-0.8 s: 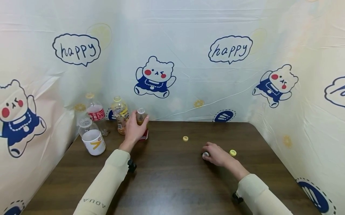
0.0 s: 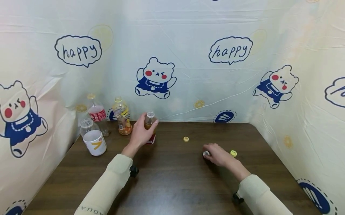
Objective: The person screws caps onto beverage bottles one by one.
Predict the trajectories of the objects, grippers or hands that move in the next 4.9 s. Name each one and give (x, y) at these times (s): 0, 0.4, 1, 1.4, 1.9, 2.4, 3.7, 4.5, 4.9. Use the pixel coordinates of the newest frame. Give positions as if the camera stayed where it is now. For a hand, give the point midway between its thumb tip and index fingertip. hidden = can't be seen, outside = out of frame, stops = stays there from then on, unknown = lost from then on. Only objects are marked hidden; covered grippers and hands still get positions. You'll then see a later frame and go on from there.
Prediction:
amber tea bottle with red label: (150, 128) (154, 129) (161, 133) (165, 134) (172, 138) (177, 140) (183, 140) stops
small white bottle cap: (206, 154) (207, 152) (207, 146) (206, 144) (205, 141) (206, 139) (207, 131) (200, 124) (194, 126)
left hand: (148, 117) (152, 119) (159, 122) (164, 124) (172, 127) (177, 130) (184, 132) stops
right hand: (199, 154) (199, 153) (200, 148) (200, 145) (199, 143) (199, 140) (200, 133) (192, 126) (187, 128)

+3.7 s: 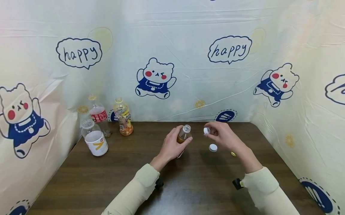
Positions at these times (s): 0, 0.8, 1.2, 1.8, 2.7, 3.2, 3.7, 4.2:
small white bottle cap: (206, 130) (200, 123) (194, 126) (192, 127) stops
right hand: (200, 133) (192, 126) (187, 128) (184, 130) (184, 130) (184, 130) stops

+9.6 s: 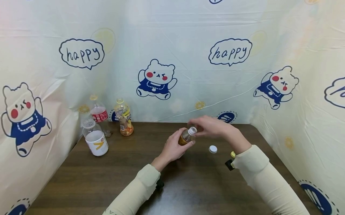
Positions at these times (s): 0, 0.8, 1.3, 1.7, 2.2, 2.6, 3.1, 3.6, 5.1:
amber tea bottle with red label: (184, 140) (183, 140) (184, 141) (184, 141) (183, 140) (185, 141) (184, 141) (185, 141) (165, 123)
small white bottle cap: (192, 130) (192, 130) (193, 131) (192, 130) (192, 130) (193, 133) (192, 131) (194, 133) (164, 109)
left hand: (186, 136) (186, 136) (186, 136) (186, 136) (186, 136) (188, 137) (187, 136) (188, 137) (161, 113)
right hand: (185, 133) (187, 134) (185, 134) (185, 133) (184, 134) (186, 133) (185, 134) (186, 132) (206, 149)

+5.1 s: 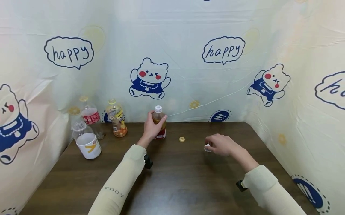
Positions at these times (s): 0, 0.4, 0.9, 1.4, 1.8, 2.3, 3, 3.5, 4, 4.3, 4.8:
clear wide-mouth bottle with white label: (86, 141) (86, 141) (86, 141) (86, 141) (86, 141) (86, 141) (86, 141) (88, 140) (96, 140) (105, 138) (120, 136)
left hand: (155, 113) (155, 112) (155, 112) (148, 111) (142, 115) (118, 116) (72, 124) (79, 129) (88, 127) (98, 126) (116, 125)

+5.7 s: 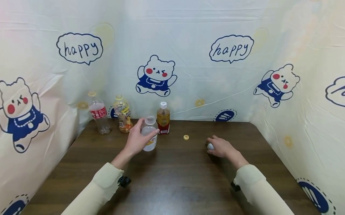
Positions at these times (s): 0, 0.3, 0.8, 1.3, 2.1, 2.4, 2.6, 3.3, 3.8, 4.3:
clear wide-mouth bottle with white label: (150, 134) (155, 135) (167, 139) (174, 141) stops
left hand: (148, 124) (155, 125) (167, 129) (175, 132) stops

